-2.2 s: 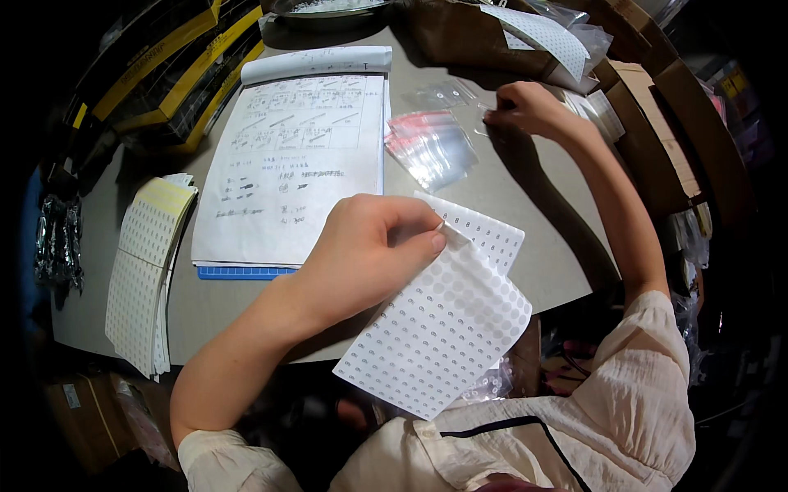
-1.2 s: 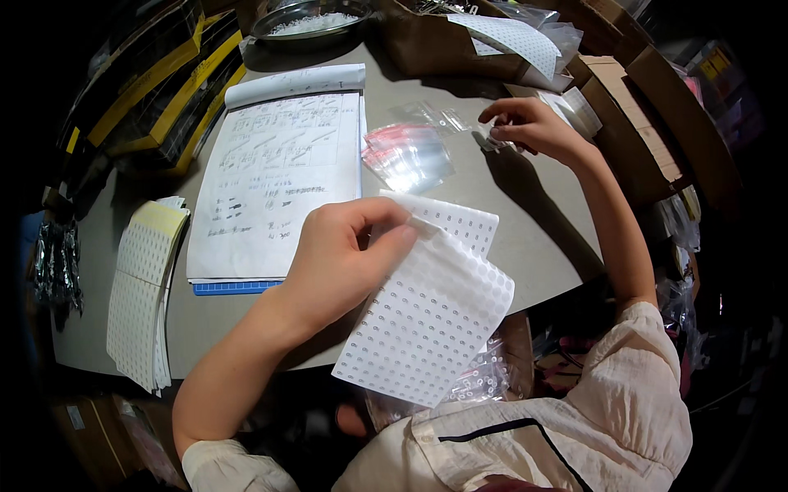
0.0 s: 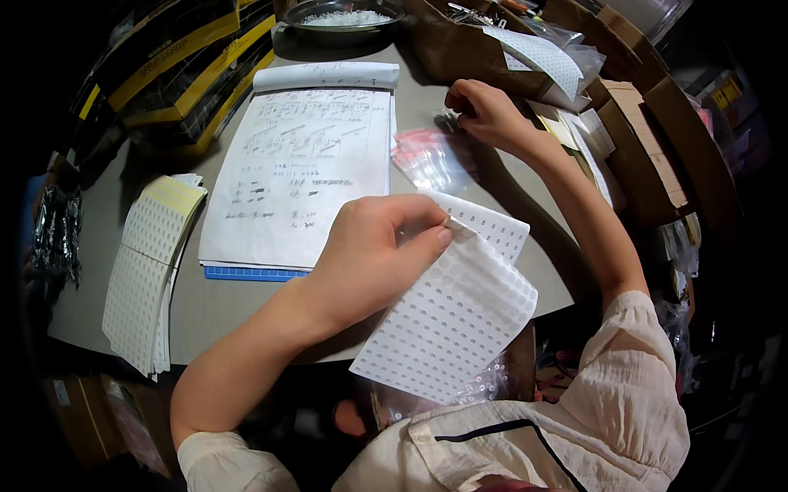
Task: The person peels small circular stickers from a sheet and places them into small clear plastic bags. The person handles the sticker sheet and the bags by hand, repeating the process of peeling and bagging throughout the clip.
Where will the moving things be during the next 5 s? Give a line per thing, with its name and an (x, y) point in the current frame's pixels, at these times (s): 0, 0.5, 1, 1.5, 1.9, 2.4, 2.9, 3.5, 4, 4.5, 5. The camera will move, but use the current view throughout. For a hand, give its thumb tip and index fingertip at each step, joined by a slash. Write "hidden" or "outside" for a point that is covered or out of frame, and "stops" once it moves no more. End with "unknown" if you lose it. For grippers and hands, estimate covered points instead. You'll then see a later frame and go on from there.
white sticker sheet printed with 6s: (446, 315) (446, 313) (450, 296) (304, 235) (321, 231) (338, 224) (361, 220) (361, 230) (363, 239) (415, 272) (423, 261)
white sticker sheet printed with 8s: (490, 228) (493, 225) (480, 205) (402, 167) (409, 163) (413, 175) (435, 183) (445, 192) (443, 200) (459, 163) (483, 288)
bunch of small clear zip bags: (520, 148) (516, 147) (525, 181) (516, 200) (516, 199) (512, 197) (485, 271) (493, 294) (482, 300) (473, 383) hidden
left hand: (444, 237)/(439, 234) (441, 234)/(438, 231) (423, 209)/(425, 212) (306, 113)/(320, 107) (300, 112)/(311, 106) (301, 116)/(318, 107) (305, 110)/(322, 101) (304, 109)/(320, 102) (306, 113)/(324, 105) (388, 164)/(389, 158) (408, 183)/(403, 186)
right hand: (463, 117)/(453, 104) (489, 136)/(503, 103) (562, 133)/(536, 131) (504, 170)/(512, 133) (507, 172)/(515, 137) (506, 179)/(519, 143) (473, 305)/(506, 236) (502, 337)/(517, 260) (505, 343)/(505, 288) (590, 256)/(560, 274) (442, 209)/(445, 188)

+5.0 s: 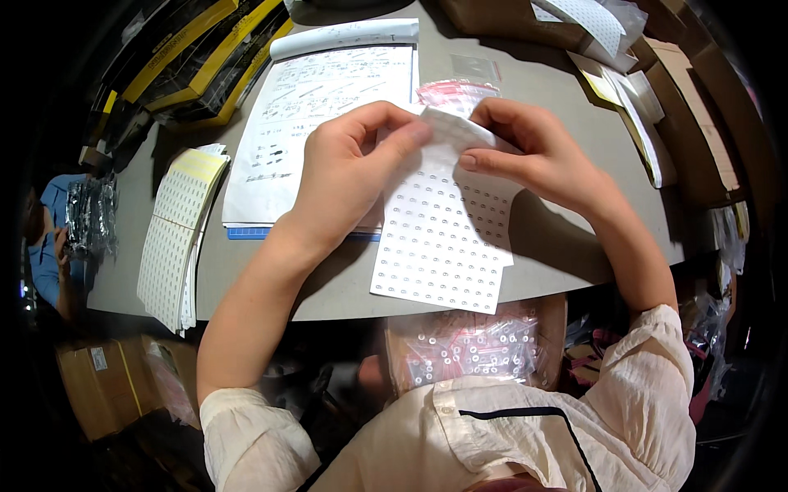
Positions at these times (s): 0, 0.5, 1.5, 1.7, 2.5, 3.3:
white sticker sheet printed with 6s: (443, 219) (432, 221) (437, 204) (442, 217) (445, 218) (438, 229)
white sticker sheet printed with 8s: (507, 252) (495, 257) (458, 116) (458, 119) (452, 114) (466, 114)
left hand: (423, 136)/(421, 140) (424, 149)/(425, 141) (412, 144)/(414, 126) (426, 159)/(424, 130) (403, 148)/(411, 131) (410, 151)/(417, 132)
right hand: (465, 165)/(471, 142) (477, 130)/(451, 148) (476, 154)/(468, 130) (476, 145)/(469, 132) (520, 96)/(502, 85) (514, 98)/(495, 96)

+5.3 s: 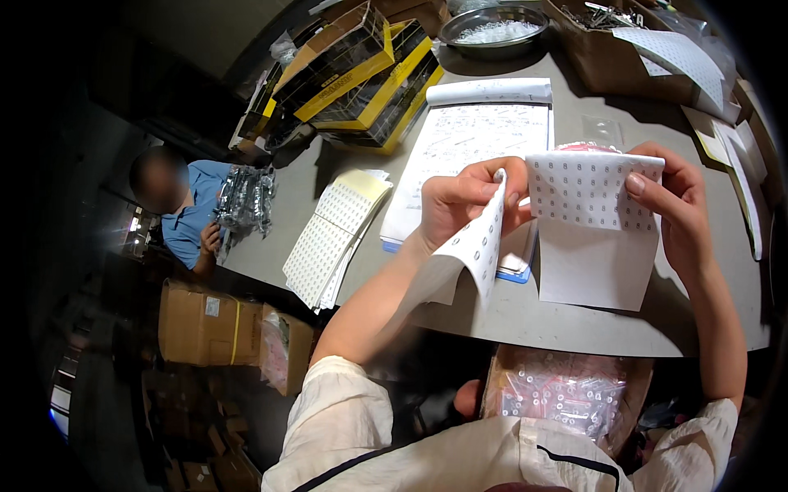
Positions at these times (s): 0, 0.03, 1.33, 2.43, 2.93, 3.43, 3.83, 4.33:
white sticker sheet printed with 6s: (458, 258) (462, 253) (536, 281) (545, 297) (537, 284) (533, 282) (534, 292) (538, 292)
white sticker sheet printed with 8s: (595, 221) (593, 222) (589, 206) (593, 230) (568, 193) (569, 194) (575, 203) (589, 214)
left hand: (490, 192)/(497, 198) (492, 188)/(500, 195) (536, 218)/(548, 199) (551, 236)/(564, 219) (534, 211)/(542, 195) (540, 212)/(548, 197) (544, 219)/(551, 204) (554, 217)/(560, 207)
right hand: (631, 182)/(624, 177) (630, 180)/(623, 175) (603, 188)/(595, 180) (589, 215)/(592, 211) (592, 203)/(602, 194) (606, 198)/(606, 178) (604, 209)/(599, 193) (609, 130)/(612, 138)

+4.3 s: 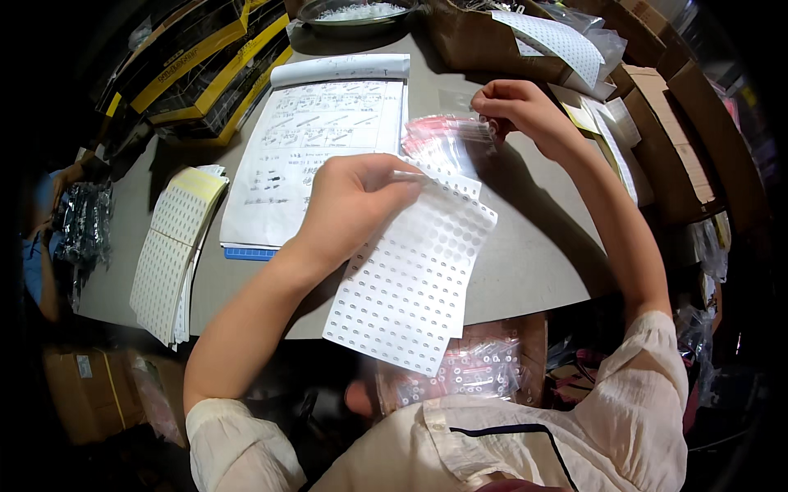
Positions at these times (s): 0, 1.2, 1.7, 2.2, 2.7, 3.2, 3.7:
white sticker sheet printed with 6s: (409, 273) (419, 287) (418, 281) (417, 280) (419, 280) (414, 282) (397, 285)
white sticker sheet printed with 8s: (456, 184) (469, 195) (468, 192) (467, 188) (459, 187) (443, 189) (445, 194)
small clear zip bag: (480, 138) (506, 137) (518, 138) (533, 138) (553, 139) stops
small clear zip bag: hidden (464, 144) (480, 137) (502, 122) (517, 144) stops
left hand: (417, 191)/(422, 181) (430, 206)/(435, 194) (424, 198)/(430, 191) (428, 197)/(430, 187) (420, 200)/(425, 191) (423, 197)/(424, 191) (416, 198)/(413, 196)
right hand: (474, 103)/(475, 111) (499, 126)/(511, 116) (478, 120)/(466, 102) (494, 117)/(503, 91) (504, 189)/(505, 169) (476, 207)/(473, 191) (475, 236)/(459, 221)

